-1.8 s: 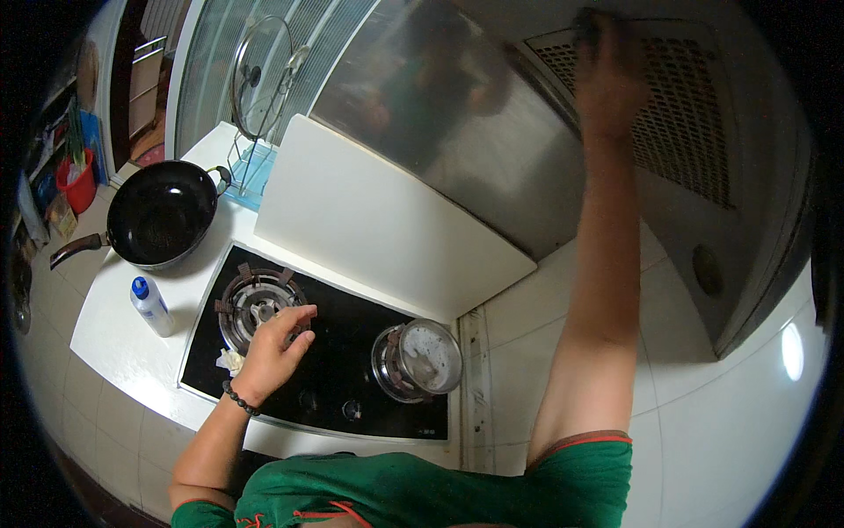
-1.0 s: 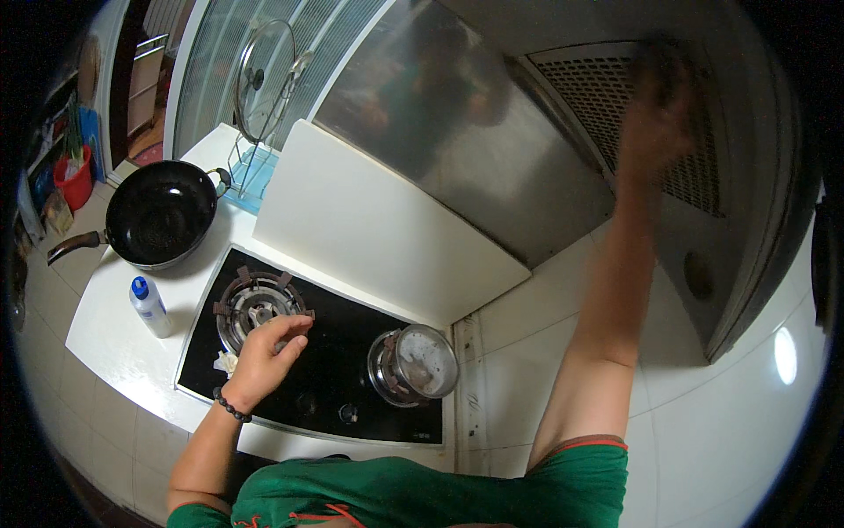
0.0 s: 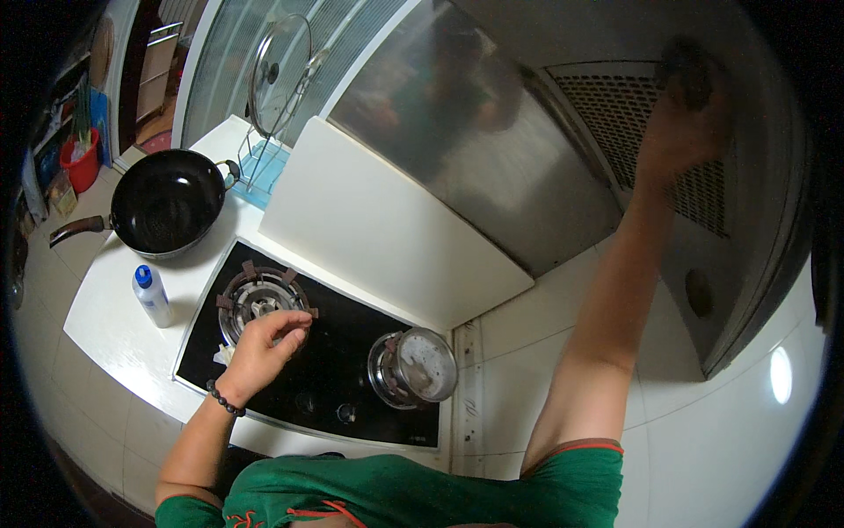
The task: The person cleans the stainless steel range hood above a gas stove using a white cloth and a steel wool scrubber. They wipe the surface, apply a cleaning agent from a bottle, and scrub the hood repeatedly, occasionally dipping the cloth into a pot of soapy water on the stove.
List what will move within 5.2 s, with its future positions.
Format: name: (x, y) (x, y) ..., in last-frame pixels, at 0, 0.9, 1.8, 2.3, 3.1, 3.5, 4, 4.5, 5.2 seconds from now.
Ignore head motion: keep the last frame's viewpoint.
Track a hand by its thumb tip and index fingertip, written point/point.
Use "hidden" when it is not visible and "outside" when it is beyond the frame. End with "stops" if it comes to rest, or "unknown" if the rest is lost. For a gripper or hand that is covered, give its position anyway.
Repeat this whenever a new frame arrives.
steel wool scrubber: (684, 65) (565, 27) (636, 24) (672, 22) (672, 5) (552, 4) outside (592, 46) (582, 49)
left hand: (305, 334)/(312, 317) (302, 331)/(308, 320) (282, 330)/(288, 320) (281, 337)/(286, 327) (279, 352)/(286, 340) (270, 354)/(275, 342) (268, 351)/(274, 341) (271, 348)/(278, 336) (293, 342)/(299, 332)
right hand: (646, 70)/(667, 60) (569, 20)/(596, 15) (619, 26)/(637, 26) (636, 30)/(665, 23) (627, 45)/(650, 23) (547, 5)/outside outside (614, 54)/(635, 48) (587, 47)/(613, 36)

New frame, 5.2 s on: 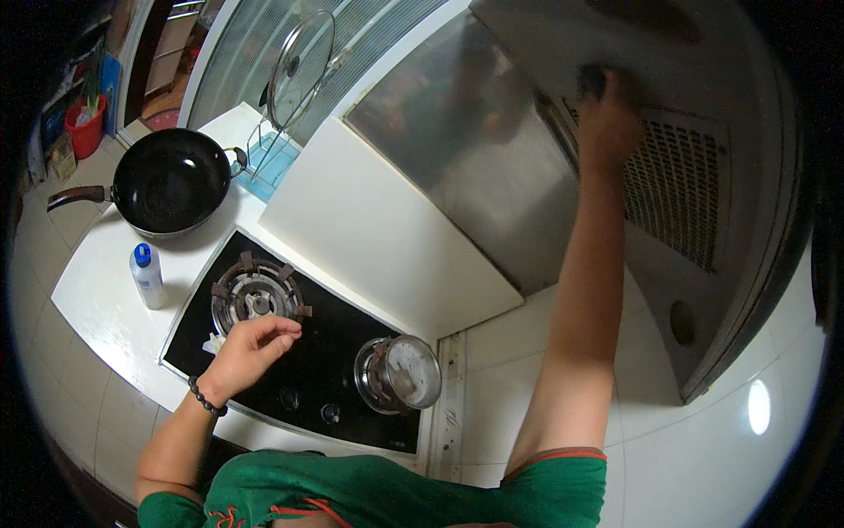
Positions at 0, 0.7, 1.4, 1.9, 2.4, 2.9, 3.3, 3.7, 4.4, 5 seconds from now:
steel wool scrubber: (593, 82) (622, 82) (585, 90) (586, 62) (501, 41) (567, 59) (557, 104) (546, 104) (558, 114) (547, 83)
left hand: (287, 338)/(293, 329) (293, 332)/(300, 325) (284, 334)/(291, 327) (257, 321)/(264, 314) (249, 319)/(256, 312) (233, 317)/(241, 310) (260, 329)/(268, 323) (264, 338)/(272, 330) (259, 364)/(268, 352) (220, 374)/(227, 360)
right hand: (598, 80)/(625, 73) (623, 91)/(643, 81) (585, 87)/(603, 78) (557, 60)/(582, 52) (500, 46)/(514, 29) (554, 69)/(568, 51) (571, 107)/(582, 91) (550, 107)/(556, 92) (570, 112)/(565, 105) (545, 86)/(542, 80)

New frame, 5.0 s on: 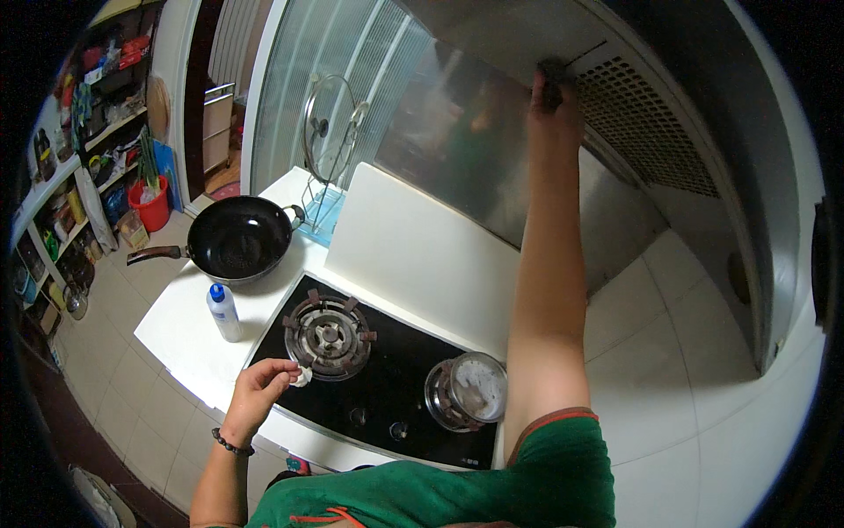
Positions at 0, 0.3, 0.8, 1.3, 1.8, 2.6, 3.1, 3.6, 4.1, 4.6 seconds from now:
steel wool scrubber: (553, 79) (553, 78) (551, 95) (557, 85) (552, 90) (554, 98) (559, 86) (568, 84) (582, 74) (561, 111)
left hand: (287, 374)/(295, 364) (294, 367)/(302, 357) (302, 360)/(310, 350) (303, 360)/(312, 350) (302, 357)/(312, 347) (305, 355)/(314, 345) (302, 356)/(311, 347) (301, 358)/(310, 348) (306, 356)/(315, 346) (310, 358)/(319, 348)
right hand: (550, 82)/(549, 78) (573, 89)/(567, 84) (571, 93)/(565, 90) (574, 91)/(569, 86) (569, 91)/(562, 90) (565, 89)/(566, 88) (581, 91)/(573, 91) (589, 89)/(581, 84) (611, 81)/(604, 68) (572, 106)/(575, 102)

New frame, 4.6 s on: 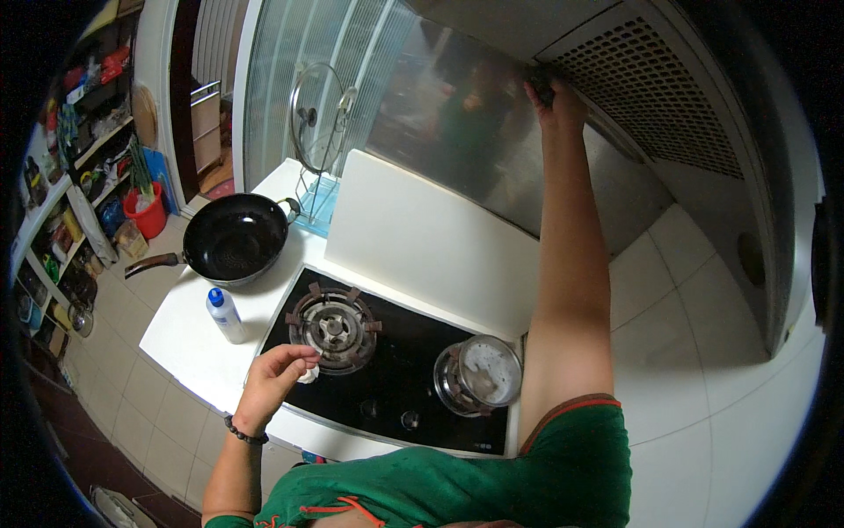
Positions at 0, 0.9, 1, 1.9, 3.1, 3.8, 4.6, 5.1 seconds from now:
steel wool scrubber: (541, 83) (533, 77) (533, 79) (538, 66) (536, 68) (551, 88) (483, 47) (505, 67)
left hand: (306, 362)/(314, 351) (305, 365)/(313, 354) (307, 364)/(316, 353) (307, 361)/(316, 351) (300, 367)/(308, 355) (315, 373)/(322, 363) (313, 370)/(321, 358) (309, 382)/(316, 370)
right hand: (552, 77)/(556, 73) (552, 70)/(547, 71) (554, 74)/(549, 74) (555, 66)/(550, 64) (563, 72)/(551, 65) (543, 86)/(562, 85) (483, 46)/(499, 46) (526, 68)/(521, 64)

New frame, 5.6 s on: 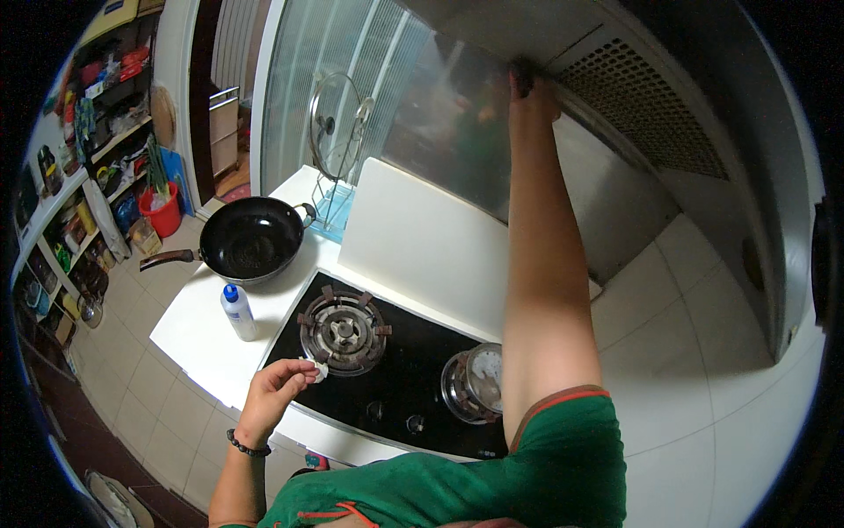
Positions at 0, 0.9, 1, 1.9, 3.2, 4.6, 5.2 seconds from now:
steel wool scrubber: (522, 77) (529, 82) (528, 80) (272, 374) (236, 347) stops
small white cloth: (318, 371) (318, 371) (315, 371) (295, 375) (497, 45) (528, 71) (476, 51)
left hand: (303, 378)/(312, 366) (294, 378)/(302, 366) (294, 376)/(302, 366) (264, 378)/(263, 368) (298, 397)/(295, 387) (293, 402)/(288, 388) (302, 400)/(297, 390)
right hand: (550, 83)/(547, 79) (553, 81)/(552, 82) (535, 82)/(547, 84) (293, 388)/(284, 360) (502, 55)/(503, 39) (528, 76)/(526, 66) (477, 67)/(477, 52)

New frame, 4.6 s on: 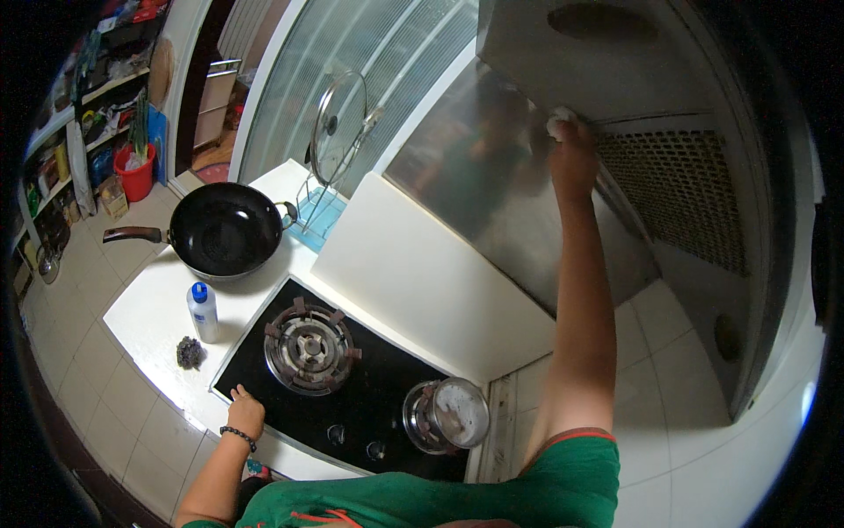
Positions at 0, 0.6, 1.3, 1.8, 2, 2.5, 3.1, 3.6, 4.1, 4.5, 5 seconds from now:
small white cloth: (559, 123) (511, 88) (627, 244) (656, 269) (546, 191) (556, 218) (457, 205) (470, 181) (469, 156) (434, 147) (439, 152)
left hand: (250, 412)/(245, 396) (259, 411)/(253, 399) (253, 406)/(249, 391) (266, 400)/(260, 380) (242, 410)/(235, 395) (239, 416)/(235, 393) (243, 423)/(237, 402) (341, 325)/(343, 305) (341, 339)/(342, 320) stops
right hand: (560, 129)/(561, 119) (510, 105)/(514, 91) (616, 230)/(618, 230) (644, 259)/(653, 256) (534, 194)/(543, 188) (531, 210)/(545, 203) (459, 229)/(474, 207) (462, 216)/(473, 192) (466, 188)/(472, 160) (433, 183)/(433, 152) (450, 187)/(440, 162)

